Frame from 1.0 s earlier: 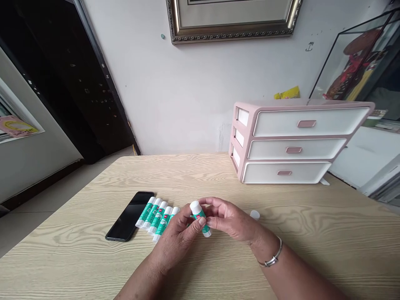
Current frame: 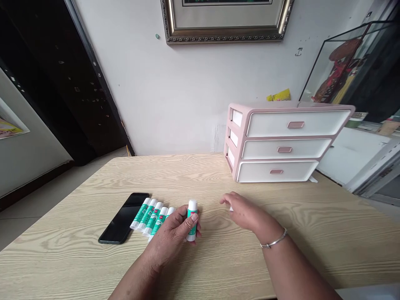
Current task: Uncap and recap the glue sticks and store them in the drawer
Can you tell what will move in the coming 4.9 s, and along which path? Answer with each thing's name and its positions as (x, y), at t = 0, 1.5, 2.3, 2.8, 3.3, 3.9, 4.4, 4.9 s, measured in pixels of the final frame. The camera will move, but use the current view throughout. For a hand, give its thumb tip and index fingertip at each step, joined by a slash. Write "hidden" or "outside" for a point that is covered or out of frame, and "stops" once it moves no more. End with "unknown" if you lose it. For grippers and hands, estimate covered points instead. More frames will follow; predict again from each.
green and white glue stick: (140, 213) (140, 213) (140, 213) (140, 213) (140, 213) (140, 213) (140, 213) (150, 210)
green and white glue stick: (147, 215) (147, 215) (147, 215) (147, 215) (147, 215) (147, 215) (154, 212) (157, 213)
green and white glue stick: (152, 219) (152, 219) (152, 219) (152, 219) (152, 219) (152, 219) (161, 216) (163, 220)
green and white glue stick: (158, 224) (158, 224) (158, 224) (158, 224) (158, 224) (158, 224) (165, 223) (169, 229)
green and white glue stick: (169, 215) (169, 215) (169, 215) (169, 215) (169, 215) (169, 215) (177, 221) (179, 225)
green and white glue stick: (192, 221) (192, 216) (192, 217) (187, 226) (190, 226) (214, 226) (200, 214) (195, 211)
white glue stick cap: hidden (198, 211) (193, 214) (188, 223) (190, 222) (212, 209) (198, 209) (194, 203)
left hand: (200, 214)/(199, 219) (201, 216)/(203, 217) (195, 213)/(195, 231) (190, 224)/(185, 236) (192, 217)/(197, 227) (154, 222)/(151, 210) (174, 234)/(174, 219) (169, 223)/(163, 208)

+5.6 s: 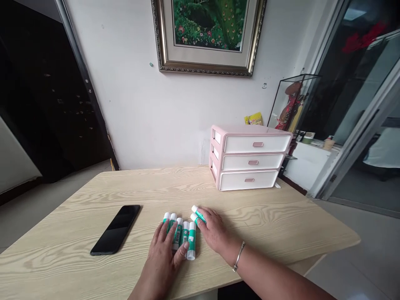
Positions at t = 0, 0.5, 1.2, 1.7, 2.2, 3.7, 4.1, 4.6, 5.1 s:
green and white glue stick: (197, 220) (203, 223) (203, 223) (203, 223) (203, 223) (207, 217) (237, 170) (238, 183) hidden
green and white glue stick: (199, 214) (203, 213) (203, 213) (203, 213) (203, 213) (204, 210) (238, 165) (238, 179) hidden
white glue stick cap: (194, 209) (196, 207) (196, 207) (196, 207) (196, 207) (201, 209) (234, 163) (235, 179) hidden
white drawer with pink handle: (249, 180) (250, 180) (251, 182) (261, 194) stops
left hand: (183, 243)/(179, 223) (170, 236)/(169, 221) (172, 236)/(171, 223) (173, 236)/(173, 223) (173, 236)/(173, 223) (174, 240)/(175, 227) stops
right hand: (201, 217)/(197, 209) (247, 182)/(244, 185) (251, 180)/(249, 184) (261, 190)/(261, 195) (216, 219)/(219, 207) (212, 220)/(204, 209) (240, 176)/(235, 163) (242, 185)/(240, 181) (236, 181)/(239, 180)

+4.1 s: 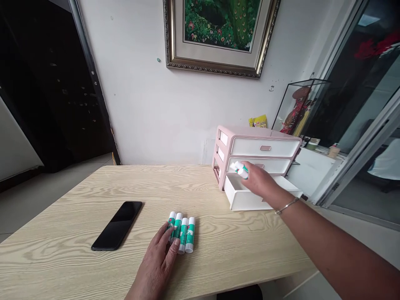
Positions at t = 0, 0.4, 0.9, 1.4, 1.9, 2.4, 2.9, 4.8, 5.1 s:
green and white glue stick: (177, 227) (177, 227) (177, 227) (177, 227) (177, 227) (185, 224) (189, 222) (194, 223) (187, 214)
green and white glue stick: (183, 235) (183, 235) (183, 235) (183, 235) (187, 225) hidden hidden hidden hidden
green and white glue stick: (242, 172) (241, 186) hidden hidden hidden hidden hidden hidden hidden
green and white glue stick: (242, 167) (241, 182) hidden hidden hidden hidden hidden hidden hidden
white glue stick cap: (238, 165) (238, 182) hidden hidden hidden hidden hidden hidden hidden
left hand: (177, 240)/(177, 227) (176, 243)/(176, 228) (177, 241)/(176, 227) (176, 239)/(176, 227) (177, 240)/(181, 232) (180, 243)/(181, 232) (181, 244)/(183, 234) (181, 249)/(184, 239) (181, 249)/(185, 240)
right hand: (244, 179)/(240, 166) (246, 188)/(243, 184) (239, 183)/(242, 183) unknown

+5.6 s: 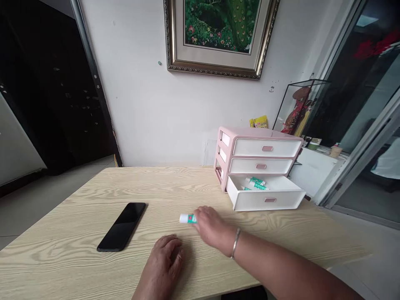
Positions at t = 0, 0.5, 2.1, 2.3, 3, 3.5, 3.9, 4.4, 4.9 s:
green and white glue stick: (190, 219) (250, 181) hidden hidden hidden hidden hidden hidden hidden
left hand: (182, 249)/(184, 245) (183, 250)/(185, 246) (180, 239)/(183, 232) (177, 218)/(178, 197) (173, 177)/(166, 140) (172, 172)/(165, 142) (168, 177)/(162, 147) (169, 179)/(163, 150) (174, 189)/(169, 159)
right hand: (197, 220)/(197, 216) (249, 182)/(249, 177) (221, 208)/(216, 197) (205, 204)/(201, 188) (213, 168)/(214, 142) (217, 162)/(220, 139) (215, 163)/(217, 141) (213, 168)/(215, 147) (216, 178)/(217, 157)

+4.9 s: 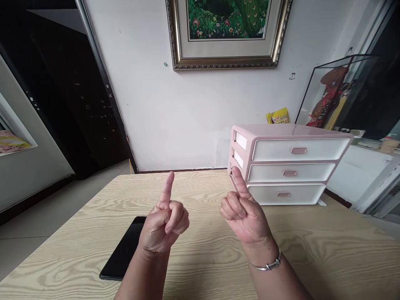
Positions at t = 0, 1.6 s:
left hand: (178, 214)/(172, 174) (183, 207)/(182, 182)
right hand: (232, 199)/(232, 169) (220, 202)/(214, 178)

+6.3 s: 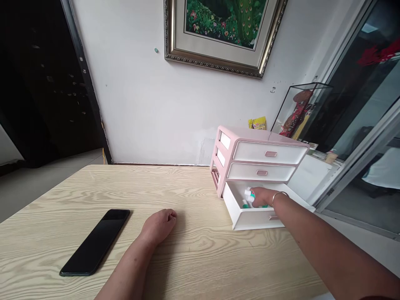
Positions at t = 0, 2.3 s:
left hand: (173, 217)/(177, 219) (182, 223)/(182, 214)

